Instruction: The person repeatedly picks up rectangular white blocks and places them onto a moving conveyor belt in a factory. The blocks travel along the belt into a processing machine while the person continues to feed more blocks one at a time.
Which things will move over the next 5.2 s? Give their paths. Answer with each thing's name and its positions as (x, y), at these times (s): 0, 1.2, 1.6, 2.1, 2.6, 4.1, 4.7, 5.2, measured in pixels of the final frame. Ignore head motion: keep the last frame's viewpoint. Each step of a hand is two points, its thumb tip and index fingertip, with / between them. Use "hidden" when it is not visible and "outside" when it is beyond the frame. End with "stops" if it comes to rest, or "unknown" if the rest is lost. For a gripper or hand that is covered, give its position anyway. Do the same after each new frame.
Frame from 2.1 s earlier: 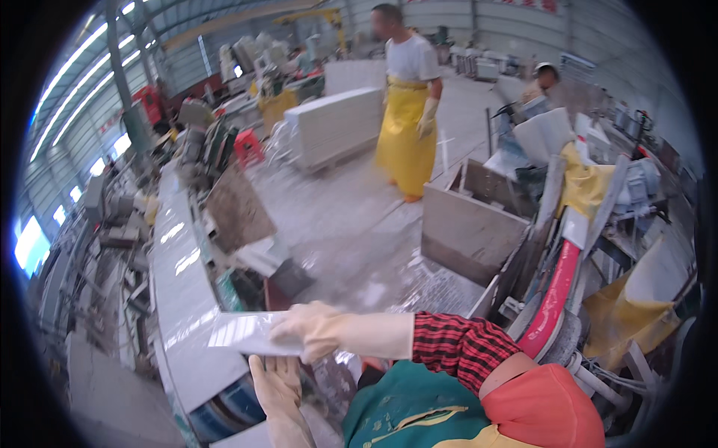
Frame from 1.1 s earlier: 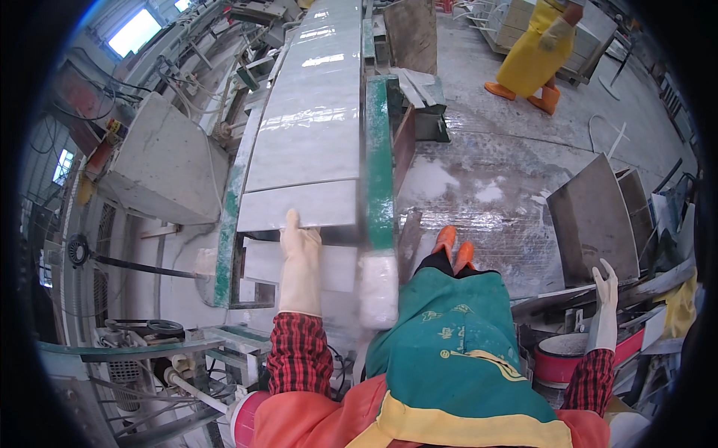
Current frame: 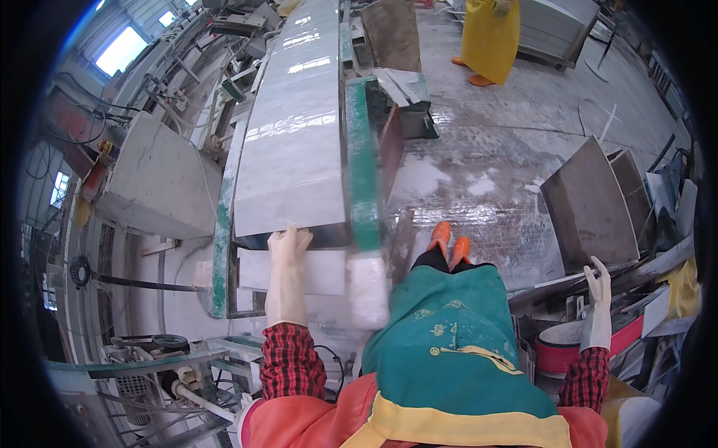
white rectangular stone block: (289, 211) (286, 203) (284, 199) (281, 198) (280, 200) (286, 191) stops
left hand: (295, 227)/(294, 225) (282, 215)/(285, 178) (278, 225)/(278, 180) (286, 176)/(274, 183) (281, 177)/(271, 182) (292, 166)/(277, 168) (288, 177)/(284, 165) (288, 188)/(284, 161)
right hand: (587, 269)/(593, 257) (640, 317)/(640, 323) (639, 317)/(643, 322) (638, 317)/(639, 323) (638, 318)/(644, 321) (633, 323)/(638, 324) (629, 326)/(635, 326) (626, 327)/(634, 327)

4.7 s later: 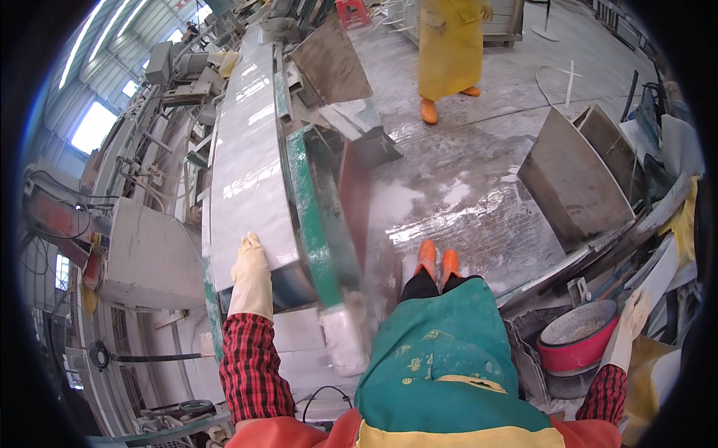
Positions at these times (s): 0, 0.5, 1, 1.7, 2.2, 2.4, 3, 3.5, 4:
white rectangular stone block: (256, 256) (256, 257) (256, 252) (256, 250) (256, 249) (253, 240) stops
white rectangular stone block: (654, 283) (654, 283) (654, 283) (654, 283) (645, 291) (647, 294) (506, 169) (262, 292) (260, 278)
left hand: (253, 247)/(248, 235) (258, 256)/(248, 232) (257, 254)/(250, 230) (258, 250)/(250, 228) (277, 262)/(263, 237) (278, 267)/(265, 252) (346, 244)/(359, 227) (260, 295)/(267, 287) (261, 279)/(261, 274)
right hand: (639, 293)/(647, 290) (637, 296)/(645, 292) (634, 299)/(642, 295) (631, 303)/(639, 298) (618, 300)/(638, 300) (628, 298)/(638, 290) (519, 213)/(515, 165) (350, 289)/(329, 268) (550, 237)/(553, 218)

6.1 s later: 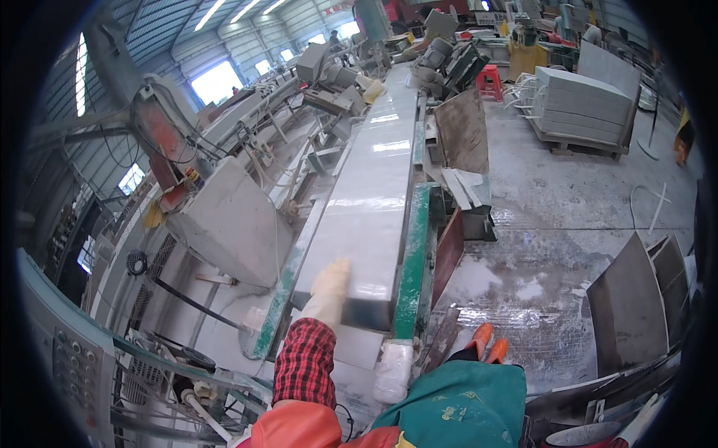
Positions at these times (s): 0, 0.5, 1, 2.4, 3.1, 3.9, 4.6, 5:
white rectangular stone block: (346, 281) (343, 281) (344, 278) (347, 273) (347, 272) (348, 268) (351, 265) (354, 266)
left hand: (346, 270)/(343, 264) (343, 266)/(340, 263) (343, 260)/(340, 260) (342, 269)/(345, 251) (344, 266)/(346, 249) (346, 262)/(347, 247) (346, 271)/(350, 243) (349, 278)/(352, 255)

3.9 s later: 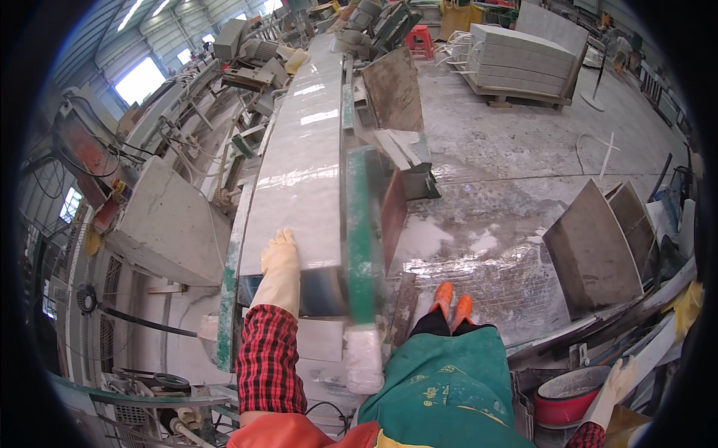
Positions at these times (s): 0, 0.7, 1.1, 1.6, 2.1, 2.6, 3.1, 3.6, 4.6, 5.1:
white rectangular stone block: (291, 253) (292, 249) (293, 250) (295, 233) stops
white rectangular stone block: (644, 362) (644, 362) (643, 362) (614, 263) (305, 306) (294, 282) (292, 277) (294, 278) (292, 270) (288, 259)
left hand: (287, 248)/(284, 230) (289, 258)/(287, 226) (293, 265)/(291, 240) (385, 279)/(383, 260) (310, 307)/(317, 295) (290, 290)/(293, 283) (284, 279)/(292, 276) (297, 292)/(295, 300) (277, 281)/(281, 241) (281, 277)/(275, 241)
right hand: (623, 363)/(634, 358) (618, 365)/(633, 358) (624, 367)/(634, 365) (602, 309)/(615, 277) (370, 327)/(343, 307) (531, 309)/(536, 285) (539, 320)/(544, 300) (536, 326)/(541, 307) (612, 317)/(620, 304) (642, 342)/(649, 343)

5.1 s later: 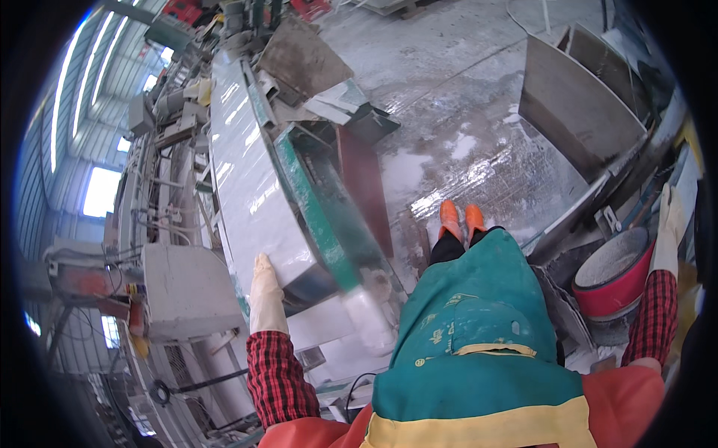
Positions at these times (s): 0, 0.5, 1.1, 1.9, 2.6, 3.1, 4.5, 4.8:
white rectangular stone block: (276, 264) (269, 263) (273, 265) (272, 261) (273, 257) (272, 256) (272, 250) (271, 248)
left hand: (281, 281)/(261, 255) (257, 252)/(261, 254) (260, 248)/(259, 254) (263, 248)/(255, 248) (268, 250)/(256, 248) (269, 260)/(256, 242) (261, 235)/(253, 238) (261, 240)/(254, 237)
right hand: (669, 188)/(677, 186) (672, 195)/(681, 192) (671, 200)/(679, 195) (670, 209)/(675, 199) (667, 215)/(674, 204) (662, 217)/(671, 206) (651, 229)/(660, 217) (648, 230)/(658, 218)

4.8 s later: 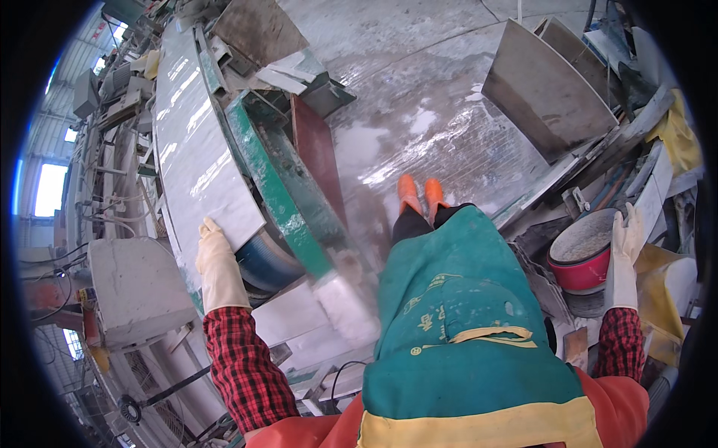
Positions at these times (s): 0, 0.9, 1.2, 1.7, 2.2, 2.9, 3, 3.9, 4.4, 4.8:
white rectangular stone block: (223, 235) (224, 230) (222, 227) (212, 217) (219, 232) (219, 232) (219, 232) (219, 232) (219, 232) hidden
white rectangular stone block: (645, 207) (645, 207) (645, 207) (645, 207) (648, 241) (259, 246) (253, 248) (241, 262) (241, 256) (246, 234)
left hand: (212, 226)/(203, 223) (206, 213)/(203, 222) (207, 212)/(201, 221) (201, 208)/(211, 209) (237, 231)/(219, 212) (282, 248)/(282, 226) (249, 271)/(251, 256) (241, 273)/(238, 269) (238, 268)/(249, 265) (238, 285)/(225, 270)
right hand: (621, 215)/(631, 204) (611, 223)/(623, 210) (608, 225)/(621, 211) (602, 226)/(623, 212) (607, 252)/(633, 237) (347, 248)/(305, 234) (342, 242)/(303, 228) (604, 188)/(607, 169) (623, 197)/(633, 181) (635, 197)/(642, 199)

